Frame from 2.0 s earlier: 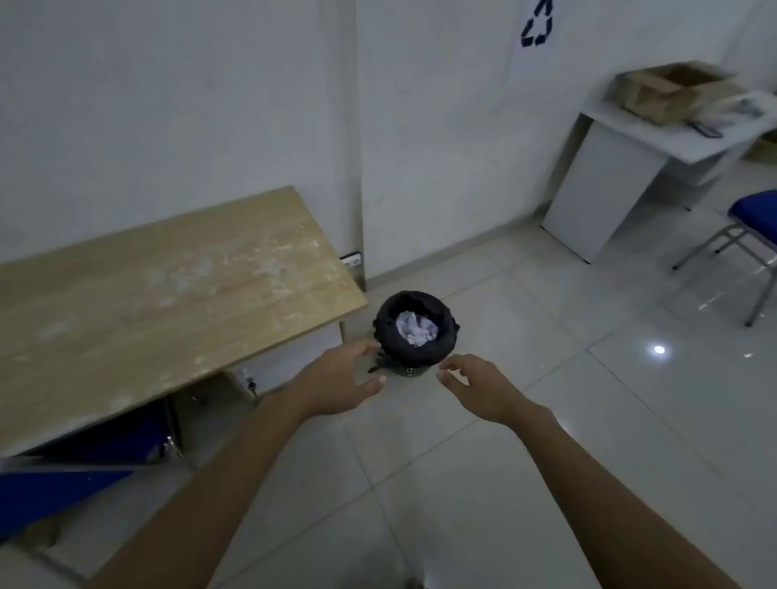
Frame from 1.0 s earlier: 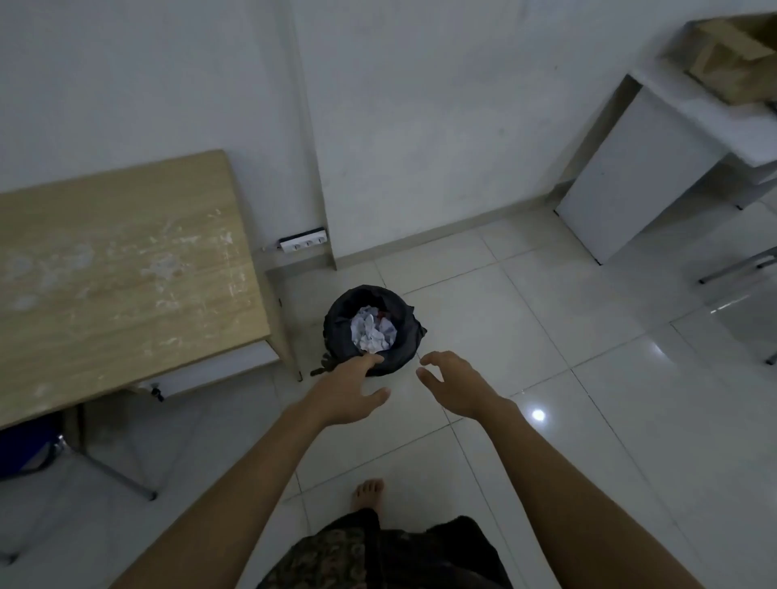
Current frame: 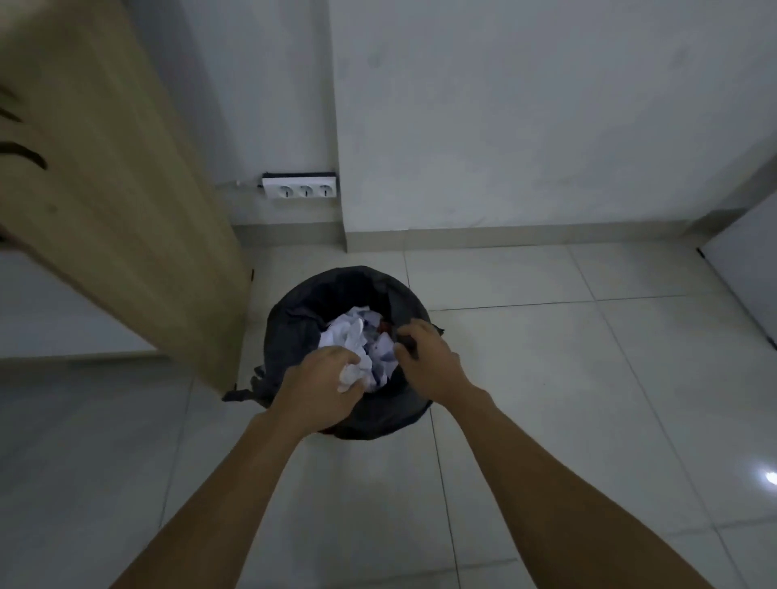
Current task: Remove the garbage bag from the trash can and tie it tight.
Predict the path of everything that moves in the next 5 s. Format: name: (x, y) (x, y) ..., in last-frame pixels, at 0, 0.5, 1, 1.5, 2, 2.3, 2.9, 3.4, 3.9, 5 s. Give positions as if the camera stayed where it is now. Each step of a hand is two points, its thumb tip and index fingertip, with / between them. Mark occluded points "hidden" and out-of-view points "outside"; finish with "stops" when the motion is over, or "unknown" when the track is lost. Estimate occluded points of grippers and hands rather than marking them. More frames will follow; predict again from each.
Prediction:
black garbage bag: (350, 350) (345, 361) (339, 363) (344, 361) (340, 364) (346, 369) (337, 376) (348, 376) (345, 374) (342, 358)
left hand: (366, 383)/(357, 361) (352, 363)/(339, 343) (408, 399)/(415, 358) (403, 403)/(414, 367) (413, 395)/(404, 386) (319, 324)/(311, 312) (246, 324)/(252, 322) (291, 301)/(280, 306) (255, 287)/(267, 294) (391, 393)/(393, 384)
right hand: (396, 346)/(398, 338) (405, 307)/(407, 301) (415, 330)/(412, 350) (421, 292)/(413, 291) (404, 302)/(399, 301) (406, 307)/(394, 297) (383, 301)/(376, 304) (376, 295)/(381, 289) (391, 290)/(396, 283) (417, 366)/(414, 368)

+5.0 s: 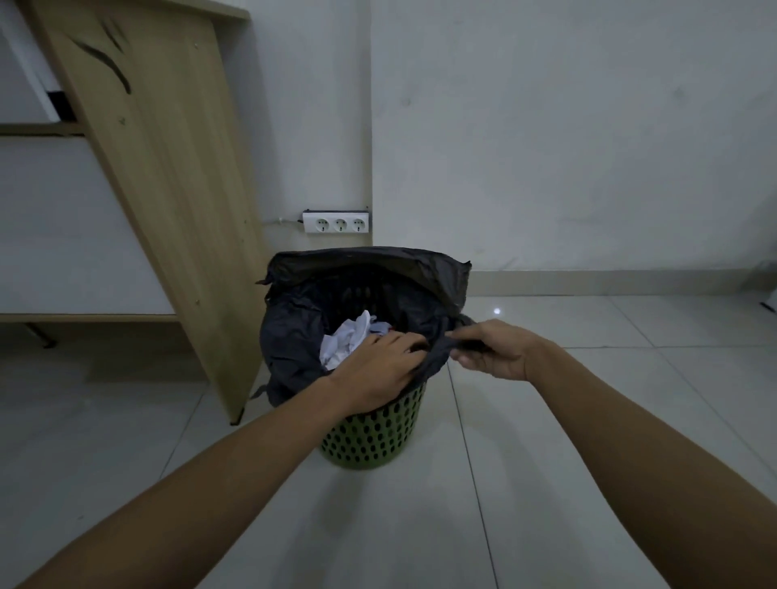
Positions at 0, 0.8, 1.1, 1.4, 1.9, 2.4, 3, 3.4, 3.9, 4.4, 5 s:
black garbage bag: (362, 323) (364, 324) (363, 327) (363, 328) (365, 320) (364, 322) (359, 306) (374, 310) (387, 307) (372, 327) (358, 327)
left hand: (417, 361)/(419, 360) (383, 378)/(378, 357) (363, 343)/(368, 350) (336, 360)/(341, 348) (323, 295)/(318, 300) (329, 292)/(332, 288) (301, 240)/(315, 221) (422, 258)/(412, 213) (422, 224)/(417, 231) (426, 293)/(415, 240) (278, 327)/(280, 303)
right hand: (447, 338)/(444, 342) (387, 339)/(387, 343) (369, 351)/(374, 347) (373, 311)/(373, 321) (410, 297)/(413, 301) (411, 284)/(411, 273) (400, 250)/(401, 232) (438, 211)/(437, 192) (410, 272)/(410, 261) (421, 224)/(413, 233) (388, 232)/(393, 242)

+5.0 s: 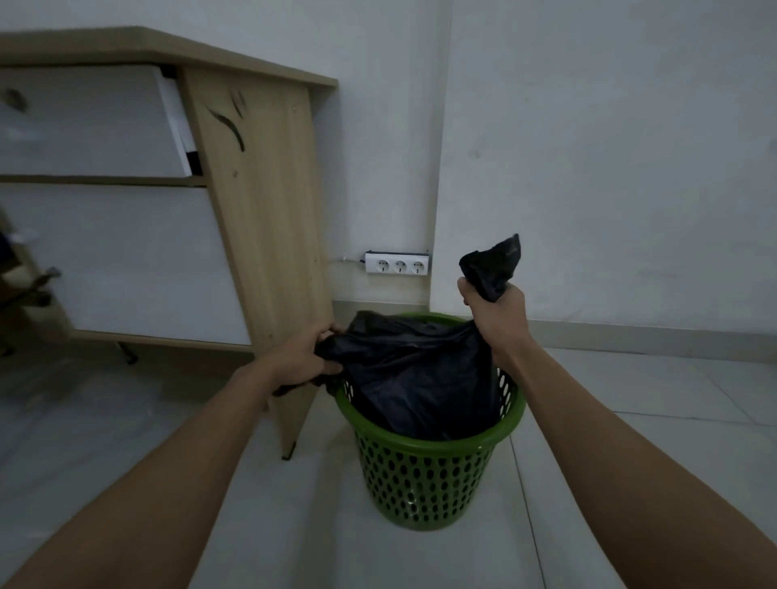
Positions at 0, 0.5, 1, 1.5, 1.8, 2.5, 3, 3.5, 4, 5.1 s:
black garbage bag: (425, 374) (400, 374) (405, 360) (414, 364) (415, 368) (413, 365) (425, 378) (421, 359) (426, 361) (426, 388)
left hand: (346, 367)/(349, 343) (357, 298)/(376, 276) (377, 298)/(354, 281) (412, 305)/(404, 299) (408, 316)/(399, 303) (404, 299)/(397, 289) (395, 283)/(387, 283) (316, 275)/(334, 290) (362, 241)/(275, 205) (480, 362)/(459, 343)
right hand: (461, 280)/(466, 290) (371, 346)/(376, 311) (414, 339)/(400, 310) (421, 302)/(403, 281) (403, 293)/(410, 287) (432, 290)/(432, 279) (493, 265)/(479, 282) (580, 275)/(562, 296) (572, 265)/(565, 286) (512, 290)/(494, 319)

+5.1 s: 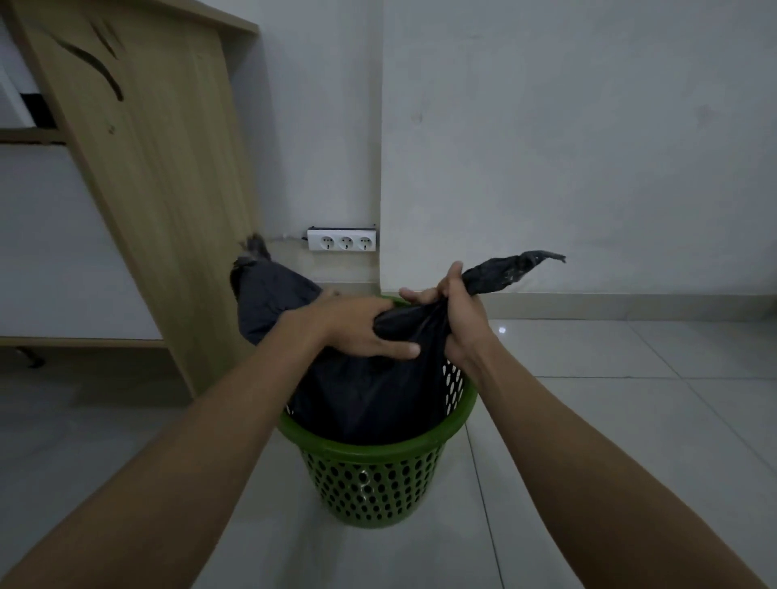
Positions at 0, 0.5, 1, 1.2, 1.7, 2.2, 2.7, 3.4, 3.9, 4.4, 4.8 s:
black garbage bag: (367, 374) (366, 373) (364, 368) (361, 369) (365, 371) (366, 373) (374, 375) (374, 378) (375, 396) stops
left hand: (422, 343)/(402, 323) (290, 350)/(276, 355) (283, 291)/(285, 292) (310, 265)/(305, 267) (363, 247)/(354, 256) (382, 288)/(378, 287) (308, 273)/(323, 303) (310, 278)/(324, 296) (346, 274)/(359, 305) (327, 259)/(336, 296) (378, 290)/(381, 312)
right hand: (456, 263)/(438, 295) (451, 267)/(447, 292) (433, 271)/(424, 278) (401, 260)/(403, 269) (360, 301)/(381, 299) (361, 293)/(362, 298) (450, 282)/(435, 289) (452, 273)/(448, 267) (428, 276)/(412, 294) (405, 297)/(400, 303) (378, 287)/(366, 289)

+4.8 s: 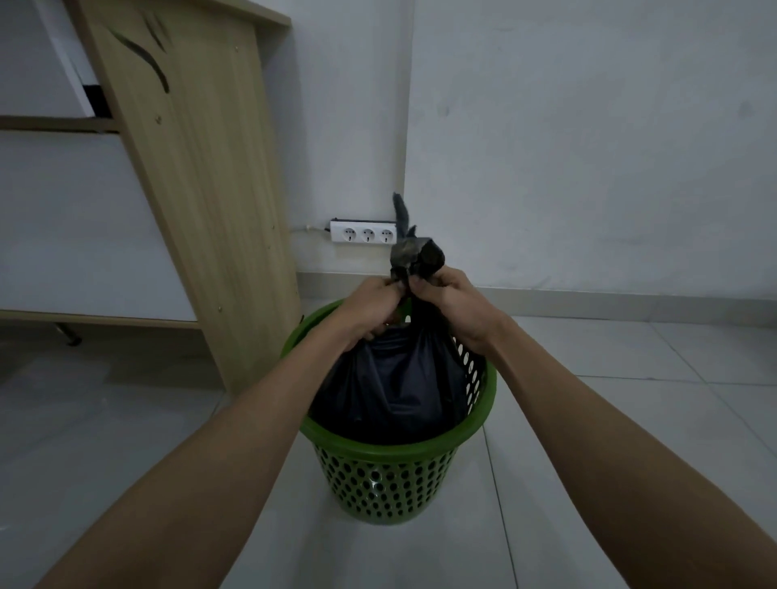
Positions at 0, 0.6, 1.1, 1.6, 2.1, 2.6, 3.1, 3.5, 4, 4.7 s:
black garbage bag: (396, 383) (396, 379) (394, 380) (396, 380) (401, 375) (393, 373) (392, 366) (391, 371) (387, 370) (384, 382)
left hand: (405, 280)/(407, 302) (405, 340)/(398, 301) (392, 317)/(398, 297) (403, 313)/(404, 294) (398, 314)/(397, 293) (359, 274)/(382, 281) (384, 275)/(382, 279) (353, 300)/(350, 313) (336, 293)/(337, 302) (341, 263)/(345, 278)
right hand: (405, 278)/(394, 278) (402, 282)/(409, 273) (398, 279)/(406, 307) (411, 323)/(412, 315) (415, 298)/(409, 295) (412, 281)/(395, 288) (420, 272)/(420, 261) (448, 299)/(450, 288) (473, 288)/(472, 281) (374, 337)/(380, 323)

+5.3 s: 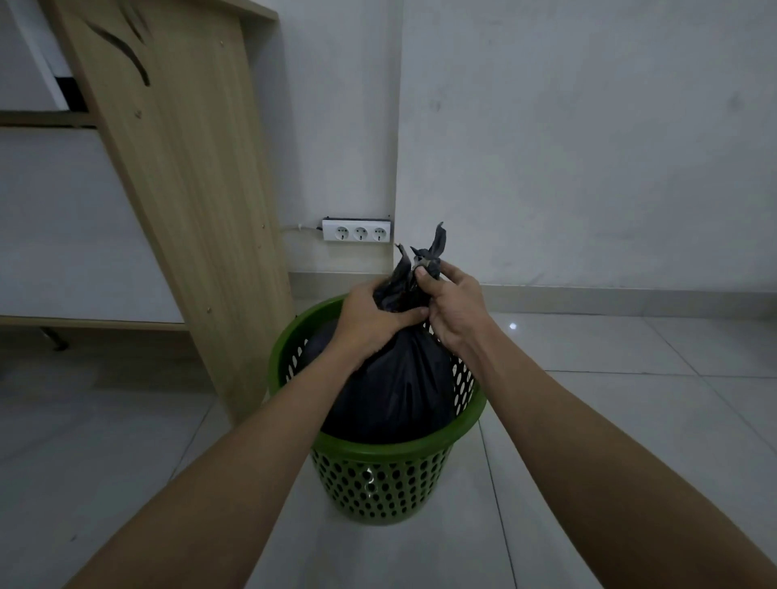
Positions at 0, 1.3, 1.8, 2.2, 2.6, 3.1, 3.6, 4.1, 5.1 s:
black garbage bag: (393, 383) (387, 391) (376, 390) (374, 392) (386, 385) (388, 392) (386, 392) (384, 386) (382, 382)
left hand: (431, 313)/(413, 290) (411, 341)/(404, 325) (352, 272)/(374, 308) (340, 249)/(360, 282) (383, 281)/(394, 290) (378, 304)/(388, 312) (398, 325)/(401, 324) (391, 309)/(389, 313) (376, 308)/(383, 306)
right hand: (413, 276)/(417, 262) (415, 271)/(415, 289) (365, 338)/(372, 324) (365, 346)/(373, 334) (383, 298)/(382, 313) (426, 276)/(413, 289) (391, 281)/(379, 287) (388, 285)/(395, 298) (392, 296)/(399, 293)

